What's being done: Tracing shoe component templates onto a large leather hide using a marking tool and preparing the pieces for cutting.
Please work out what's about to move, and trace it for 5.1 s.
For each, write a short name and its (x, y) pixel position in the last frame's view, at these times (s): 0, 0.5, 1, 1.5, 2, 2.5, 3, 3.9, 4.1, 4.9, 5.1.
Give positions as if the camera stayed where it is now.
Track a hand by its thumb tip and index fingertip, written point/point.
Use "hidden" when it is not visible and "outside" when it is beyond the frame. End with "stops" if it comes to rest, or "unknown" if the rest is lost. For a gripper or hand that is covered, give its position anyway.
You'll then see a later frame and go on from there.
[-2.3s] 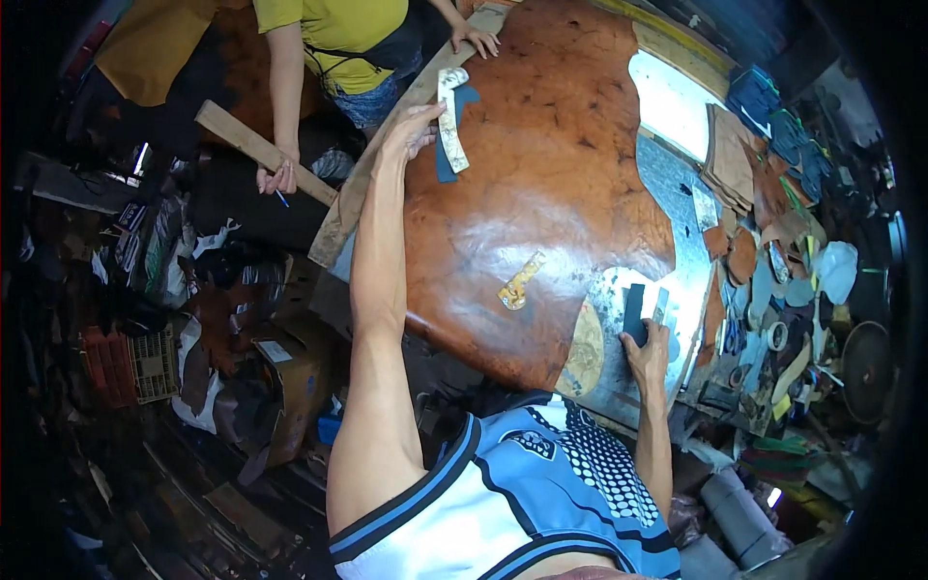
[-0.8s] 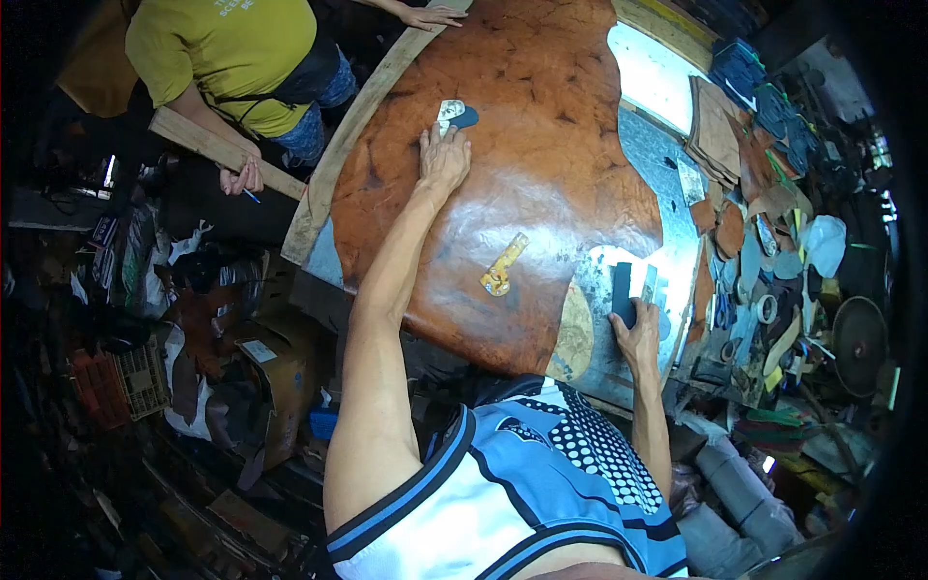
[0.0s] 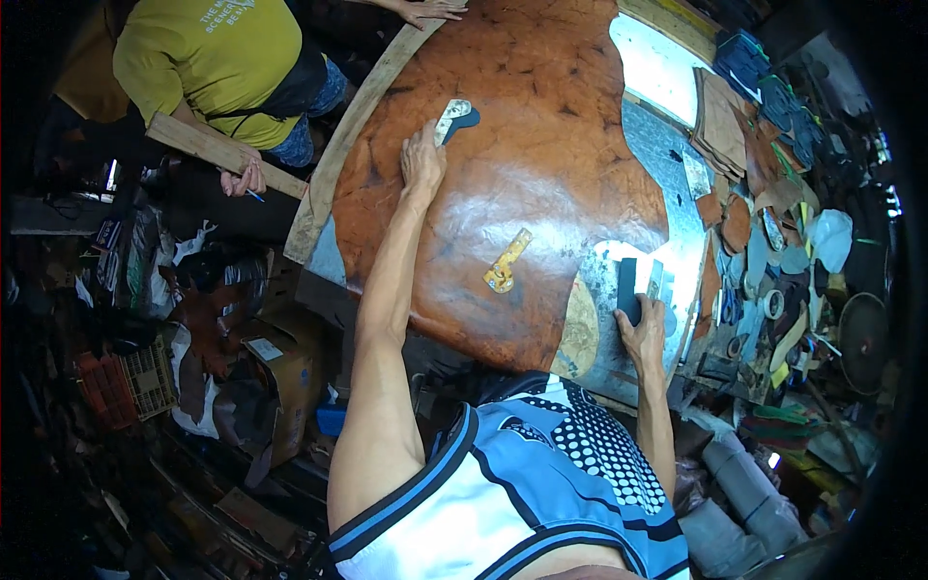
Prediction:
narrow white curved template: (444, 128) (446, 135) (448, 138) (448, 139) (450, 138) (448, 138) (451, 140) (441, 153) stops
left hand: (441, 146)/(433, 121) (441, 151)/(436, 119) (439, 155)/(437, 123) (440, 158)/(438, 128) (441, 158)/(440, 133) (441, 159)/(443, 142) (449, 154)/(447, 148) (525, 210)/(514, 190) (525, 209)/(515, 189) (504, 208)/(494, 189) (550, 202)/(539, 182)
right hand: (622, 312)/(641, 296) (621, 314)/(641, 296) (621, 313)/(641, 296) (621, 314)/(641, 296) (621, 314)/(641, 296) (621, 313)/(641, 296) (619, 316)/(640, 298) (624, 324)/(640, 305) (626, 323)/(637, 305) (607, 330)/(621, 319) (610, 330)/(626, 320)

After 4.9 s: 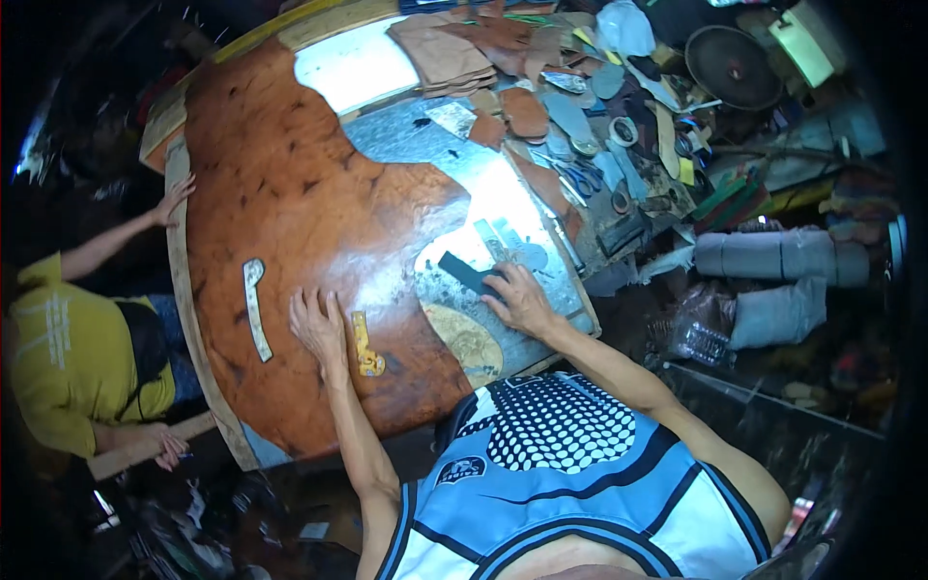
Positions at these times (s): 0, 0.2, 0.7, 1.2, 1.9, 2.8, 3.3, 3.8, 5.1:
narrow white curved template: (254, 312) (254, 312) (254, 312) (254, 312) (254, 312) (254, 312) (254, 312) (254, 312) (260, 256)
wide curved template with handwriting: hidden hidden hidden hidden hidden (530, 20) (528, 33) (568, 53) (436, 183)
irregular brown leather scrap: (500, 39) (500, 39) (500, 39) (507, 20) (521, 30) (550, 2) (531, 11) (527, 25) (527, 25)
left hand: (327, 294)/(310, 288) (351, 258)/(332, 250) (406, 172)/(374, 166) (403, 175)/(369, 169) (405, 175)/(370, 169) (406, 175)/(371, 168) (407, 173)/(372, 165) (425, 164)/(384, 154) (270, 272)/(262, 268)
right hand: (484, 299)/(486, 281) (486, 297)/(489, 279) (522, 134)/(524, 128) (515, 21)/(509, 33) (529, 65)/(536, 64) (552, 23)/(556, 26) (553, 26)/(553, 29) (580, 52)/(579, 49) (512, 266)/(501, 247)

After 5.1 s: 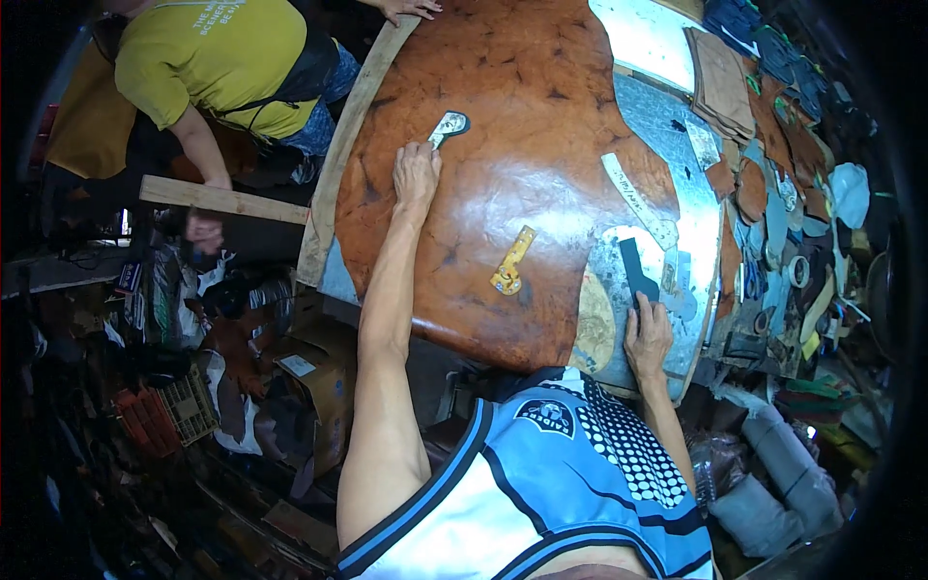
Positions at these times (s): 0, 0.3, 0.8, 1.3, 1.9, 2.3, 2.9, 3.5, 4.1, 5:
narrow white curved template: (439, 135) (432, 137) (425, 168) (425, 168) (425, 168) (425, 168) (425, 168) (425, 168) (450, 163) (488, 156)
yellow template: (510, 262) (510, 262) (510, 262) (510, 262) (510, 262) (465, 150) (492, 145) (611, 145) (608, 134) hidden
left hand: (435, 154)/(430, 145) (429, 154)/(423, 148) (468, 209)/(467, 196) (500, 247)/(497, 231) (514, 289)/(491, 254) (455, 187)/(473, 180) (461, 186)/(465, 176) (571, 170)/(558, 159) (572, 163)/(557, 160) (506, 197)/(511, 205)
right hand: (635, 313)/(641, 294) (637, 315)/(642, 298) (642, 307)/(641, 287) (644, 306)/(644, 285) (631, 318)/(655, 294) (648, 319)/(670, 298) (758, 322)/(758, 318) (789, 311)/(803, 316) (805, 330)/(812, 323) (816, 306)/(811, 314)

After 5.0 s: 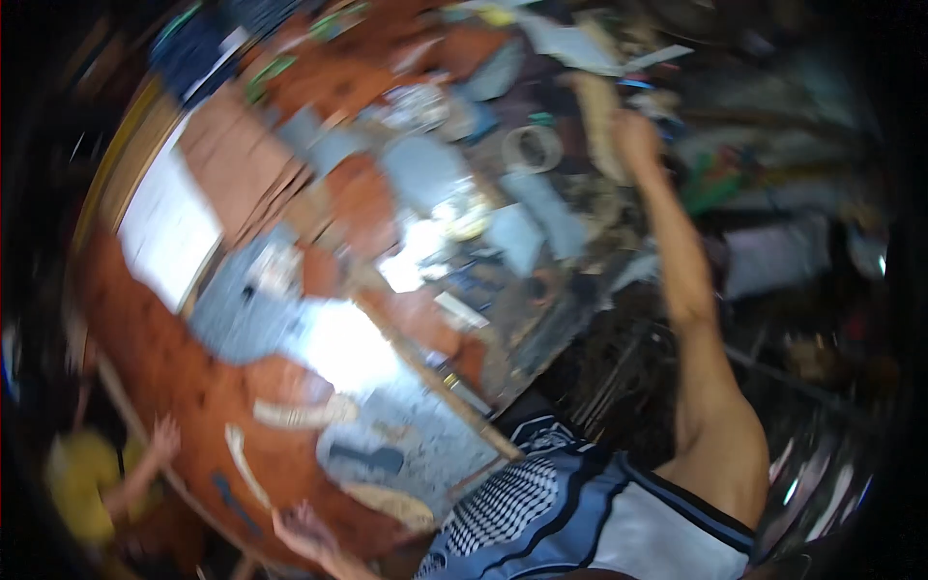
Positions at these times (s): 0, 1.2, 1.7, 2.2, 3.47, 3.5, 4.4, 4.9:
stack of rounded brown leather pieces: (362, 206) (362, 206) (362, 206) (362, 206) (228, 186) (209, 185) (211, 167) (211, 167)
left hand: (271, 517)/(278, 505) (249, 453)/(247, 448) (259, 356)/(239, 354) (257, 356)/(240, 356) (264, 354)/(240, 356) (264, 353)/(240, 355) stops
right hand: (604, 117)/(607, 127) (350, 291)/(351, 282) (368, 124)/(361, 101) (337, 127)/(344, 109) (209, 142)/(203, 133) (189, 138)/(182, 130) (405, 247)/(423, 231) (400, 255)/(401, 240)

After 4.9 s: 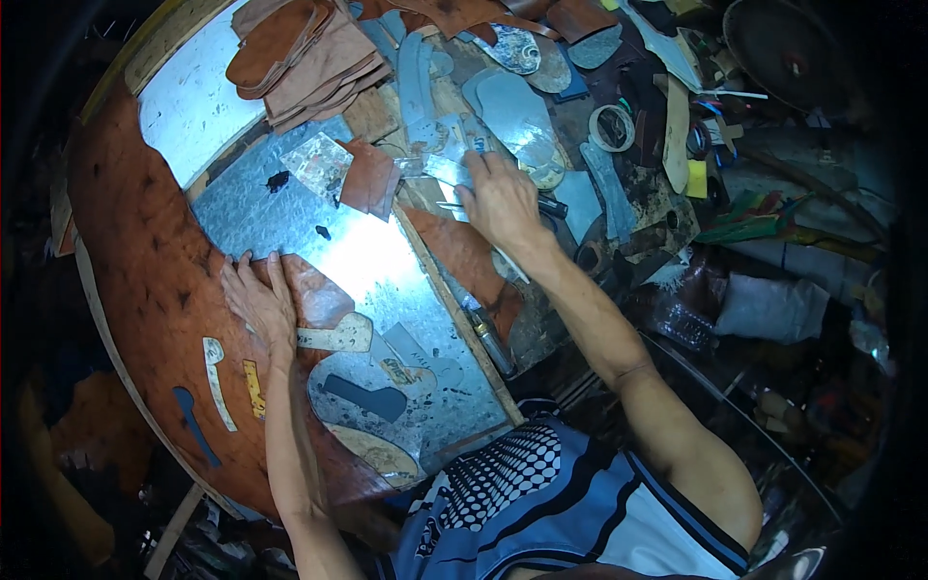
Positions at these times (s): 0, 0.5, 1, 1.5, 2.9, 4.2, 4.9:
short cream template with black lettering: hidden (450, 101) (451, 101) (470, 137) (369, 371) (375, 377) (376, 376)
shiny curved metal template: (452, 174) (469, 211) stops
left hand: (273, 257)/(244, 255) (276, 257)/(246, 254) (280, 257)/(248, 254) (279, 251)/(248, 249) (363, 372)/(363, 366) (388, 394)/(350, 372) (387, 392)/(350, 370)
right hand: (463, 189)/(468, 174) (464, 160)/(454, 131) (474, 144)/(445, 114) (460, 101)/(454, 102) (403, 373)/(399, 356) (418, 387)/(406, 365) (419, 382)/(410, 365)

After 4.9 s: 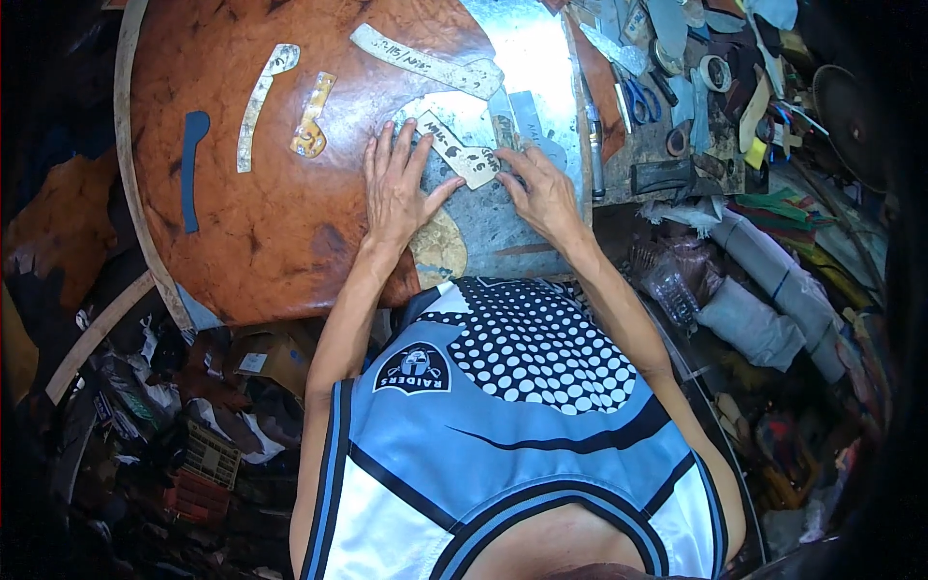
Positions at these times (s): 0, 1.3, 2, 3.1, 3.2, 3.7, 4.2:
yellow template: (312, 117) (312, 117) (348, 157) (350, 174) (376, 173) (449, 164) (432, 171)
short cream template with black lettering: (460, 152) (464, 147) (479, 141) (536, 187) (506, 201) (489, 219) (489, 219)
small worn grey template: (502, 123) (502, 123) (502, 123) (502, 123) (502, 123) (502, 123) (529, 152)
left hand: (456, 181)/(429, 138) (416, 145)/(391, 120) (341, 151)/(347, 150) (340, 174)/(346, 170) (362, 174)/(371, 170) (436, 168)/(438, 161) (423, 174)/(428, 165)
right hand: (503, 177)/(502, 154) (492, 167)/(506, 149) (514, 156)/(519, 145) (556, 209)/(548, 203) (534, 215)/(528, 206) (506, 161)/(526, 137) (546, 152)/(540, 145)

